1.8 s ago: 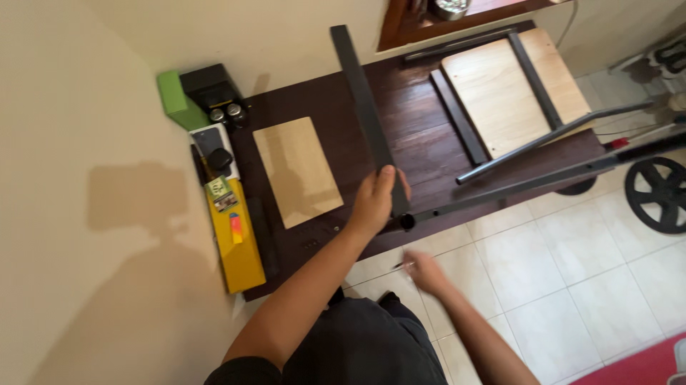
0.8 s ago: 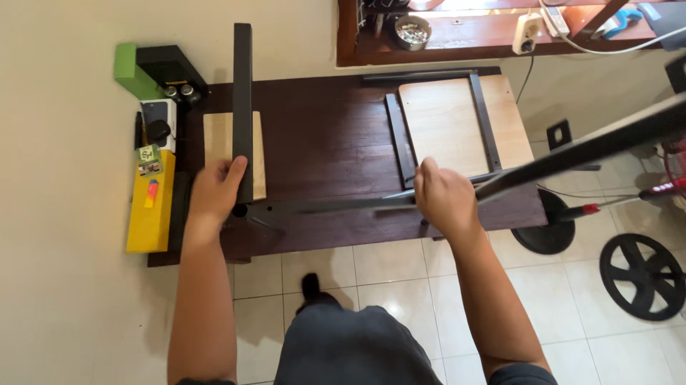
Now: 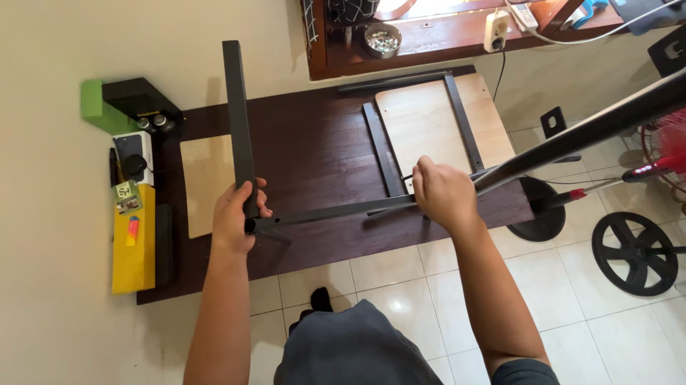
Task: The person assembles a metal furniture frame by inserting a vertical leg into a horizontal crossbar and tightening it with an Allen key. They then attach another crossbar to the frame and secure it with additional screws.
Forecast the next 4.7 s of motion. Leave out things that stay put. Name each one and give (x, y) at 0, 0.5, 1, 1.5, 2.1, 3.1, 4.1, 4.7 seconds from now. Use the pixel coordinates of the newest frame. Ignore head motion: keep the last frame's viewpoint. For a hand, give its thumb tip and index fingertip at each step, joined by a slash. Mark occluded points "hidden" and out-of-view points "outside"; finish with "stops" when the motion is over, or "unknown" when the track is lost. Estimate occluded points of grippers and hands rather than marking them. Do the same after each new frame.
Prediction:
black metal chair side frame: (397, 202) (391, 199) (392, 211) (391, 224) (392, 209) (403, 196) (445, 195) (445, 195)
dark rectangular metal crossbar: (383, 149) (383, 149) (383, 149) (384, 144) (385, 157) (387, 107) (410, 82) (412, 95)
small black bolt: (407, 178) (406, 179) (413, 174) (413, 175) hidden (413, 184) (470, 201) (473, 215)
left hand: (247, 183)/(261, 184) (343, 252)/(344, 257) (396, 192)/(386, 189) (402, 190)/(384, 184) (387, 200)/(373, 195) (359, 266)/(377, 212) (452, 154)/(443, 137) (445, 157)/(435, 146)
right hand: (415, 168)/(423, 176) (414, 168)/(422, 177) (420, 167)/(428, 173) (422, 173)/(425, 168) (420, 170)/(429, 173) (419, 178)/(428, 180) (493, 208)/(486, 207) (471, 216)/(477, 214)

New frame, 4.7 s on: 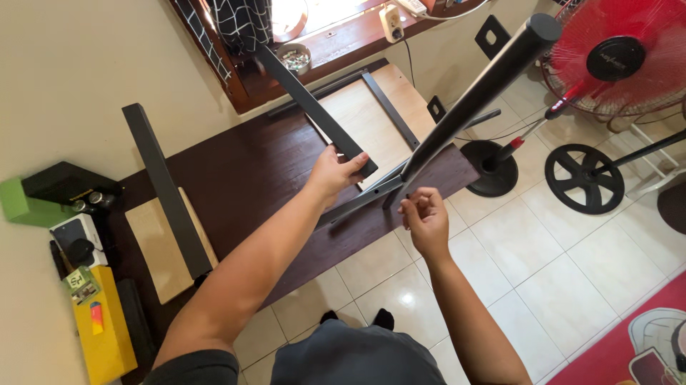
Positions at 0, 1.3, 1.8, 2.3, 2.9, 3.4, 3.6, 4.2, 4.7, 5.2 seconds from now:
dark rectangular metal crossbar: (314, 109) (353, 122) (352, 121) (347, 121) (340, 121) (341, 120) (342, 108) (357, 121) stops
small black bolt: (407, 199) (396, 194) (395, 193) (394, 193) (394, 193) (387, 183) (388, 184) (387, 181) hidden hidden
left hand: (365, 155)/(355, 147) (362, 150)/(363, 161) (362, 150)/(363, 159) (362, 150)/(362, 159) (365, 156)/(362, 160) (355, 157)/(356, 157) (361, 141)/(363, 140) (373, 152)/(371, 153) (375, 155)/(373, 158) (376, 156)/(374, 159)
right hand: (405, 200)/(411, 196) (401, 204)/(399, 195) (396, 202)/(397, 192) (393, 200)/(399, 191) (391, 198)/(400, 174) stops

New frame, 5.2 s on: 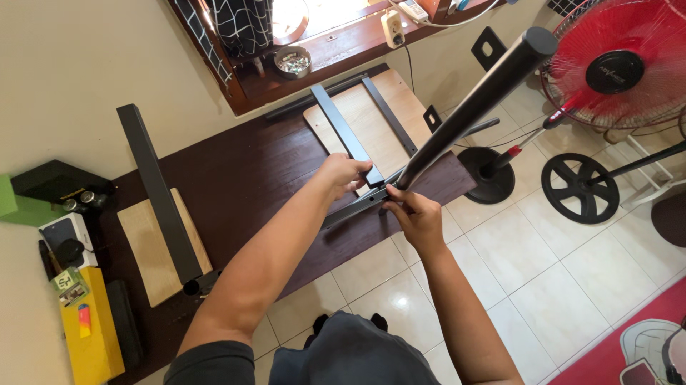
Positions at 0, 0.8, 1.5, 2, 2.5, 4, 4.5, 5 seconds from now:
dark rectangular metal crossbar: (346, 135) (347, 127) (343, 117) (344, 128) (343, 130) (342, 130) (342, 130) (334, 131)
right hand: (384, 203)/(389, 184) (385, 202)/(390, 184) (381, 206)/(388, 188) (384, 208)/(389, 187) (387, 212)/(391, 189) (417, 219)/(409, 217) (401, 226)/(398, 219) (389, 219)/(387, 217)

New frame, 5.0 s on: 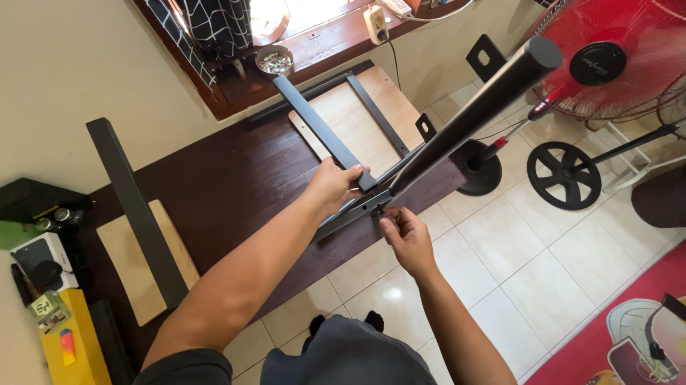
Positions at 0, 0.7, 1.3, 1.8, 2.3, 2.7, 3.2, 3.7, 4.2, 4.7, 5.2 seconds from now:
dark rectangular metal crossbar: (324, 133) (329, 139) (332, 146) (334, 142) (332, 126) stops
silver Allen key: (388, 217) hidden hidden hidden hidden (404, 215) (394, 215) stops
left hand: (360, 165)/(353, 163) (361, 168)/(364, 170) (361, 167)/(365, 170) (361, 167)/(364, 170) (361, 164)/(354, 158) stops
right hand: (384, 220)/(382, 219) (382, 212)/(381, 212) (382, 210)/(381, 211) (383, 208)/(380, 209) (382, 208)/(380, 211) (383, 207)/(388, 210) (381, 209)/(390, 207) (385, 205)/(388, 208) (385, 204)/(378, 210) (383, 208)/(384, 212) (381, 207)/(383, 213)

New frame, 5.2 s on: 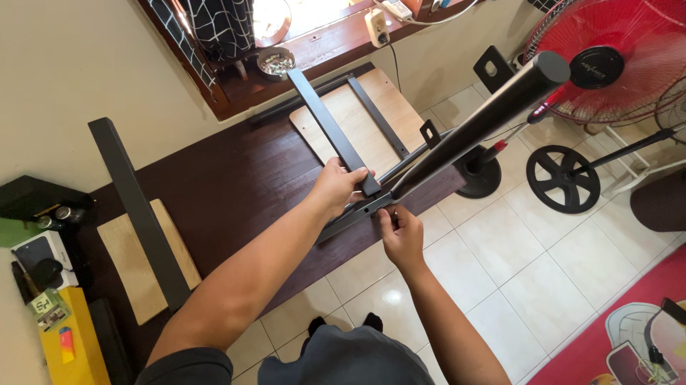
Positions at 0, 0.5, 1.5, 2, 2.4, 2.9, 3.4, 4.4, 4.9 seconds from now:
left hand: (364, 168)/(356, 163) (365, 169)/(355, 161) (366, 170)/(357, 162) (366, 171)/(357, 164) (367, 171)/(358, 163) (367, 176)/(358, 166) (376, 188)/(367, 176) (375, 200)/(370, 198) (377, 200)/(373, 198)

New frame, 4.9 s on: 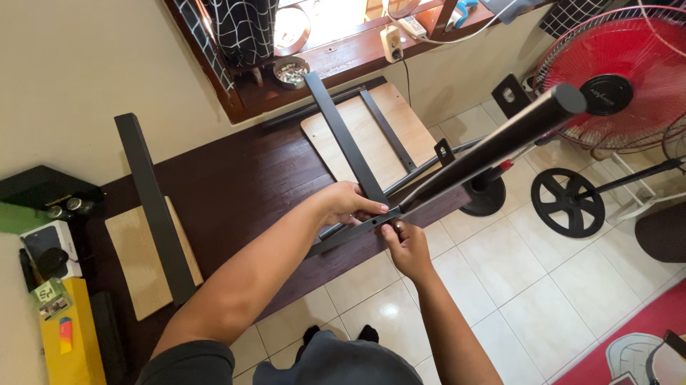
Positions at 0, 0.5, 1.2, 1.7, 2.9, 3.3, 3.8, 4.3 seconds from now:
dark rectangular metal crossbar: (346, 139) (350, 136) (349, 132) (351, 132) (357, 131) (360, 137) (351, 136) (350, 136)
left hand: (385, 209)/(381, 207) (387, 212)/(382, 210) (388, 204)/(384, 207) (390, 204)/(383, 207) (385, 188)/(382, 184) (389, 197)/(381, 191) (386, 208)/(377, 196) (385, 211)/(380, 195)

